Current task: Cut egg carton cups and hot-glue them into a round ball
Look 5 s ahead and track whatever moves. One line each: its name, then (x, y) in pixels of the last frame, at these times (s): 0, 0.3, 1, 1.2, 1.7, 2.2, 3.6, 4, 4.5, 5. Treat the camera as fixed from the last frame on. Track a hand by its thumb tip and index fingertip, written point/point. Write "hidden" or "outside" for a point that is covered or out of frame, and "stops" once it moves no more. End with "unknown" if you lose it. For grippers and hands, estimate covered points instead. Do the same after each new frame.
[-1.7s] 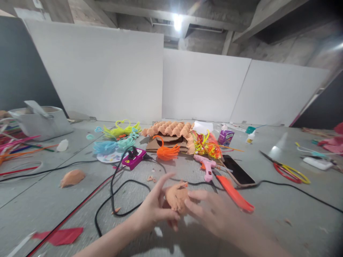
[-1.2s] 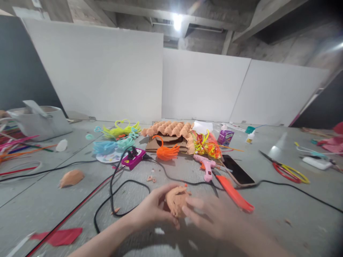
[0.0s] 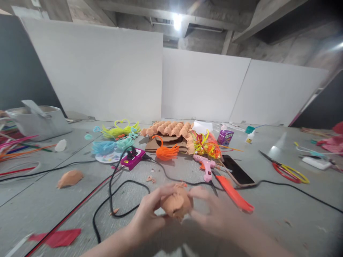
peach egg carton ball: (177, 203) (181, 211) (179, 212) (178, 211) (179, 203) (177, 202) (176, 204) (174, 201) (173, 199) (171, 198)
pink hot glue gun: (206, 163) (206, 163) (206, 163) (206, 163) (206, 163) (206, 163) (206, 163) (206, 163) (205, 163) (214, 168)
left hand: (177, 219)/(180, 194) (168, 219)/(181, 205) (173, 221)/(181, 205) (173, 218)/(181, 205) (173, 217)/(182, 191) (180, 217)/(182, 191) (182, 223)/(182, 193) (181, 211)/(182, 193) (178, 208)/(179, 190) (178, 207)/(178, 188)
right hand: (192, 209)/(186, 210) (191, 217)/(187, 204) (187, 220)/(182, 201) (185, 219)/(183, 200) (184, 214)/(181, 198) (180, 213)/(179, 201) (182, 212)/(187, 200) (182, 208)/(182, 199) (201, 164)/(203, 163) (210, 172)/(214, 174)

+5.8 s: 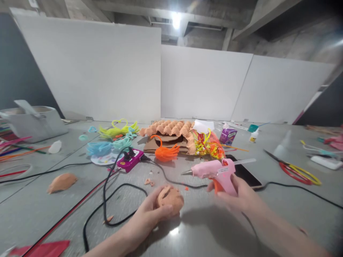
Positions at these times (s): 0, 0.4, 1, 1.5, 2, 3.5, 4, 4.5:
peach egg carton ball: (170, 201) (172, 204) (174, 210) (175, 212) (175, 212) (175, 213) (176, 218) (176, 221)
pink hot glue gun: (218, 171) (217, 182) (215, 189) (215, 192) (215, 192) (214, 190) (216, 190) (219, 191)
left hand: (175, 205)/(176, 189) (177, 210)/(177, 192) (180, 219)/(180, 198) (182, 220)/(183, 202) (182, 221)/(182, 200) (181, 225)/(183, 202) (174, 230)/(180, 197) (171, 233)/(182, 197)
right hand: (215, 195)/(211, 189) (212, 200)/(211, 203) (211, 206)/(217, 216) (211, 208)/(211, 205) (211, 210)/(213, 209) (211, 207)/(214, 208) (212, 208)/(211, 200) (214, 212)/(212, 208)

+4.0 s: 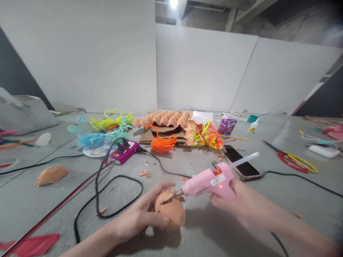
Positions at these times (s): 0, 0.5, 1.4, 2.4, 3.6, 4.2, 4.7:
peach egg carton ball: (170, 210) (169, 213) (169, 207) (169, 207) (164, 210) (165, 216) (164, 213)
pink hot glue gun: (214, 181) (216, 182) (220, 180) (215, 163) (193, 168) stops
left hand: (168, 223)/(175, 188) (164, 227)/(178, 189) (167, 216)/(173, 185) (169, 222)/(168, 189) (160, 216)/(164, 190) (161, 226)/(162, 199) (161, 218)/(166, 192)
right hand: (209, 199)/(207, 190) (211, 203)/(209, 199) (213, 200)/(212, 197) (208, 172)/(211, 179) (169, 214)/(174, 182) (171, 224)/(175, 186) (170, 216)/(175, 183)

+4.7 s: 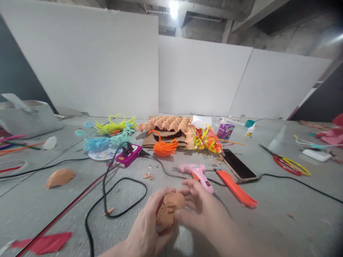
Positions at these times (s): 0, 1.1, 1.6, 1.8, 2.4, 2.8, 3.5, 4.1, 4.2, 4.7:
peach egg carton ball: (170, 211) (169, 200) (172, 203) (173, 203) (173, 197) (166, 194) (186, 203) (171, 199) (172, 199) (176, 194)
left hand: (166, 216)/(171, 191) (171, 210)/(164, 181) (175, 209)/(172, 185) (176, 207)/(172, 184) (173, 213)/(173, 182) (168, 203)/(161, 181) (174, 225)/(175, 183) (171, 208)/(164, 190) (174, 212)/(165, 190) (171, 207)/(170, 187)
right hand: (175, 213)/(179, 184) (176, 212)/(181, 176) (181, 212)/(171, 197) (182, 210)/(171, 196) (183, 204)/(171, 191) (178, 217)/(176, 177) (195, 222)/(178, 181) (182, 219)/(175, 188) (182, 212)/(175, 189) (185, 200)/(178, 184)

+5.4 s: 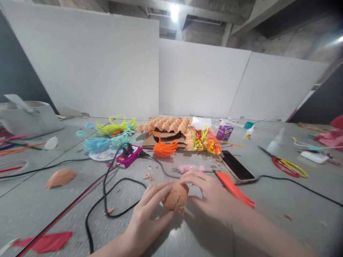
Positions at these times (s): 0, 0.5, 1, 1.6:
left hand: (168, 205)/(175, 188) (168, 208)/(174, 191) (170, 212)/(177, 196) (170, 201)/(170, 183)
right hand: (190, 196)/(178, 188) (183, 202)/(176, 203) (187, 203)/(186, 210) (196, 178)/(208, 193)

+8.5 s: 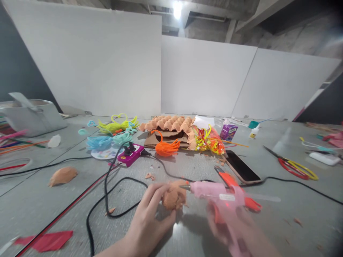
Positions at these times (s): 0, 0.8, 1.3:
pink hot glue gun: (221, 196) (218, 197) (237, 182)
right hand: (220, 205)/(207, 221) (216, 206)/(214, 228) (229, 185)/(220, 194)

